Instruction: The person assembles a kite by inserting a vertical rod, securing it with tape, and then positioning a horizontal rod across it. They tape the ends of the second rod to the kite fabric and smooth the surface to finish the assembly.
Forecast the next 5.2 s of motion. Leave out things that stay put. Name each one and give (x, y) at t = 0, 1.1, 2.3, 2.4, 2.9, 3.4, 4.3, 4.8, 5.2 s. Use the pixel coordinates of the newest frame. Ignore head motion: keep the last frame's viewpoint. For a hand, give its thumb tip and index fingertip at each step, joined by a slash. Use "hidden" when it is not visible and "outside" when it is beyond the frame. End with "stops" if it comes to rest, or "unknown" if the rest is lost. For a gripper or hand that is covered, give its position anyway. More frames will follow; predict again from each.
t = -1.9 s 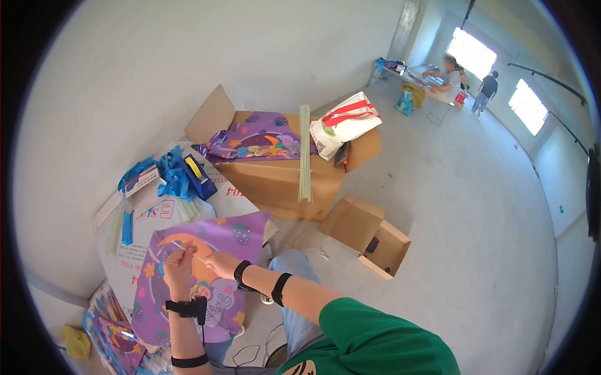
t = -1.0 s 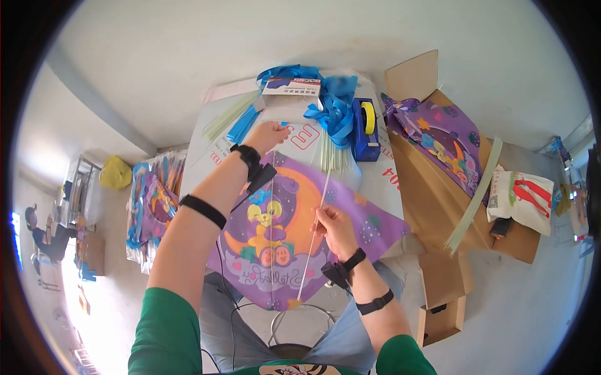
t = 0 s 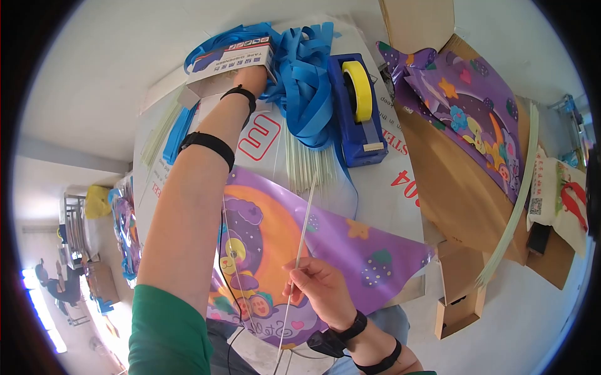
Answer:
thin white kite rod: (296, 270) (288, 272) (282, 270) (282, 271) (282, 270) (271, 282) (264, 274) (269, 274) (262, 273)
thin white kite rod: (296, 270) (288, 272) (282, 270) (282, 271) (282, 270) (269, 286) (261, 277) (268, 274) (261, 274)
left hand: (259, 71)/(260, 59) (252, 73)/(254, 65) (248, 72)/(253, 68) (248, 71)/(254, 66) (245, 71)/(246, 69) (191, 219)/(198, 225) (243, 94)/(247, 94) (241, 77)/(241, 74) (249, 71)/(242, 62)
right hand: (296, 272)/(286, 269) (287, 275)/(279, 273) (280, 278)/(272, 275) (280, 278)/(272, 276) (280, 275)/(273, 272) (270, 278)/(271, 278) (262, 267)/(264, 269) (268, 276)/(270, 279) (263, 280)/(264, 281)

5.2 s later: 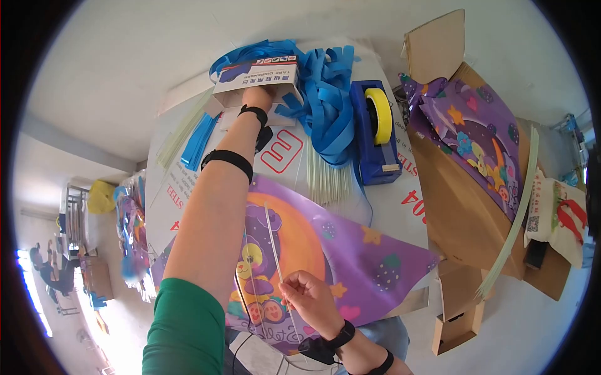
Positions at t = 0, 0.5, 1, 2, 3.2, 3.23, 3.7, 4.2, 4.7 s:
thin white kite rod: (281, 279) (277, 279) (276, 281) (280, 270) (289, 251) (291, 248) (270, 246) stops
thin white kite rod: (281, 279) (277, 278) (276, 281) (281, 282) (267, 271) stops
small white plastic connector: hidden hidden hidden (243, 255) (227, 249) (226, 248) (215, 247) stops
left hand: (272, 86)/(267, 77) (267, 88)/(267, 78) (273, 89)/(273, 80) (237, 261)/(244, 254) (220, 252)/(225, 252) (219, 252)/(224, 251) (212, 249)/(219, 241) stops
right hand: (282, 286)/(282, 287) (279, 289)/(280, 289) (278, 289)/(279, 290) (278, 271)/(283, 272) (296, 240)/(292, 237) (301, 238)/(296, 237) (304, 237)/(302, 234) unknown

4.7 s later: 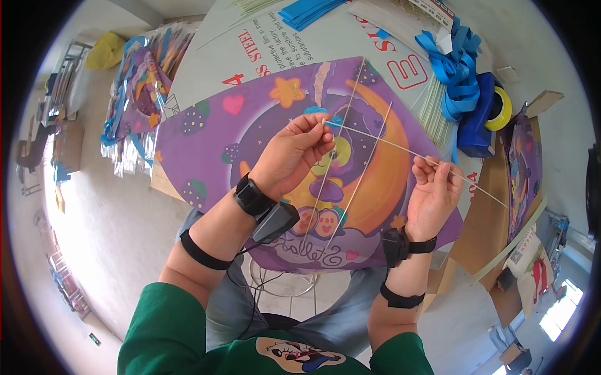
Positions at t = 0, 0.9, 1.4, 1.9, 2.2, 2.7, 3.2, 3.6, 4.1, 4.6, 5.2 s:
thin white kite rod: (418, 157) (418, 160) (419, 162) (418, 158) (414, 155) (411, 158) (365, 164) (269, 110) (272, 102) stops
thin white kite rod: (362, 178) (362, 178) (362, 178) (362, 178) (362, 178) (362, 178) (362, 178) (363, 177) (351, 177) (359, 175) (428, 167)
small white plastic connector: (324, 121) (318, 115) (320, 118) (321, 118) (322, 115) (322, 114) (300, 105) (285, 100) (281, 96) stops
left hand: (320, 124)/(327, 121) (315, 120)/(319, 113) (317, 122)/(320, 115) (318, 122)/(323, 115) (315, 120)/(319, 115) (314, 119)/(320, 118) (355, 161)/(359, 162) (288, 104)/(294, 102) (326, 146)/(328, 134) (328, 143)/(329, 138) (339, 136)/(346, 132)
right hand: (448, 165)/(444, 161) (444, 171)/(440, 164) (444, 171)/(437, 166) (444, 168)/(437, 164) (444, 167)/(438, 163) (439, 165)/(429, 170) (366, 169)/(365, 171) (358, 181)/(373, 182) (352, 191)/(359, 191) (361, 189)/(367, 187) (435, 165)/(435, 157)

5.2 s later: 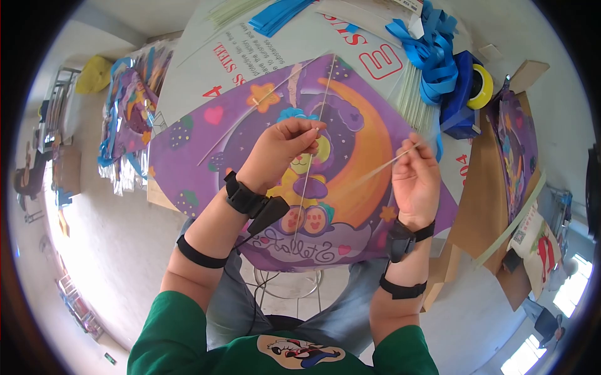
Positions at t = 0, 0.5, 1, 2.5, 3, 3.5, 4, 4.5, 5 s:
purple cartoon kite sheet: (302, 164) (302, 164) (302, 164) (302, 164) (302, 164) (303, 164) (268, 161) (265, 153) (265, 153)
thin white kite rod: (406, 153) (406, 142) (406, 143) (399, 147) (361, 170) (387, 212) (380, 220) (396, 189) (412, 194)
small white plastic connector: (317, 129) (308, 118) (306, 118) (299, 110) hidden hidden hidden (391, 188) (406, 188)
left hand: (312, 133)/(320, 129) (301, 119)/(313, 116) (300, 119)/(314, 116) (289, 117)/(293, 116) (324, 158)/(327, 156) (351, 197)/(354, 176) (291, 203)/(293, 167) (304, 191)/(314, 164) (389, 171)/(403, 160)
right hand: (413, 150)/(412, 142) (428, 148)/(424, 143) unknown

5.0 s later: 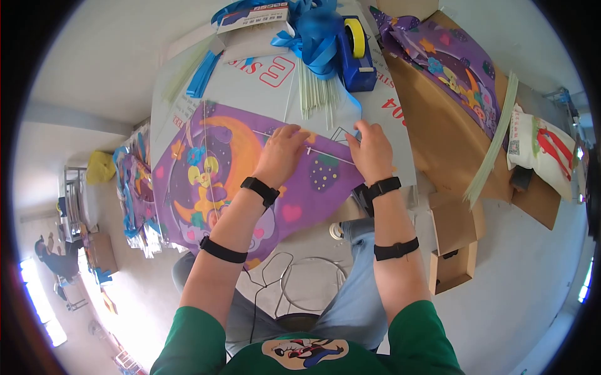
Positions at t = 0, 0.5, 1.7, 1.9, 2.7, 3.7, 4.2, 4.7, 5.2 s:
thin white kite rod: (324, 154) (328, 151) (322, 153) (320, 148) (325, 143) (322, 143) stops
left hand: (300, 146)/(307, 132) (337, 110)/(343, 105) (304, 157)/(307, 146) (304, 151)/(308, 141) (310, 142)/(312, 137) (305, 143)/(306, 134) (308, 142)/(308, 136) (290, 143)/(294, 133) (282, 146)/(289, 134)
right hand: (351, 137)/(357, 135) (347, 129)/(346, 119) (349, 161)/(352, 161) (347, 157)/(350, 157) (350, 151)/(352, 151) (346, 151)/(345, 149) stops

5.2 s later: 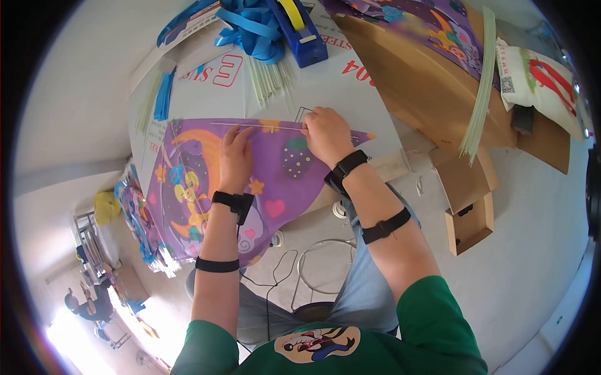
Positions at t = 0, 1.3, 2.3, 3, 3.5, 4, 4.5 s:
thin white kite rod: hidden (168, 178) (241, 236) (340, 244) (337, 225) (339, 223) (311, 225)
thin white kite rod: (284, 128) (295, 118) stops
left hand: (246, 144)/(250, 129) (166, 201)/(162, 202) (256, 220)/(258, 207) (347, 195)/(346, 185) (349, 195)/(347, 185) (351, 195)/(349, 187) (330, 197)/(328, 187)
right hand: (309, 129)/(310, 129) (312, 31)/(318, 33) (333, 94)/(337, 96) (374, 248)/(371, 253) (365, 249)/(365, 258) (368, 247)/(367, 254) (366, 252)/(365, 258)

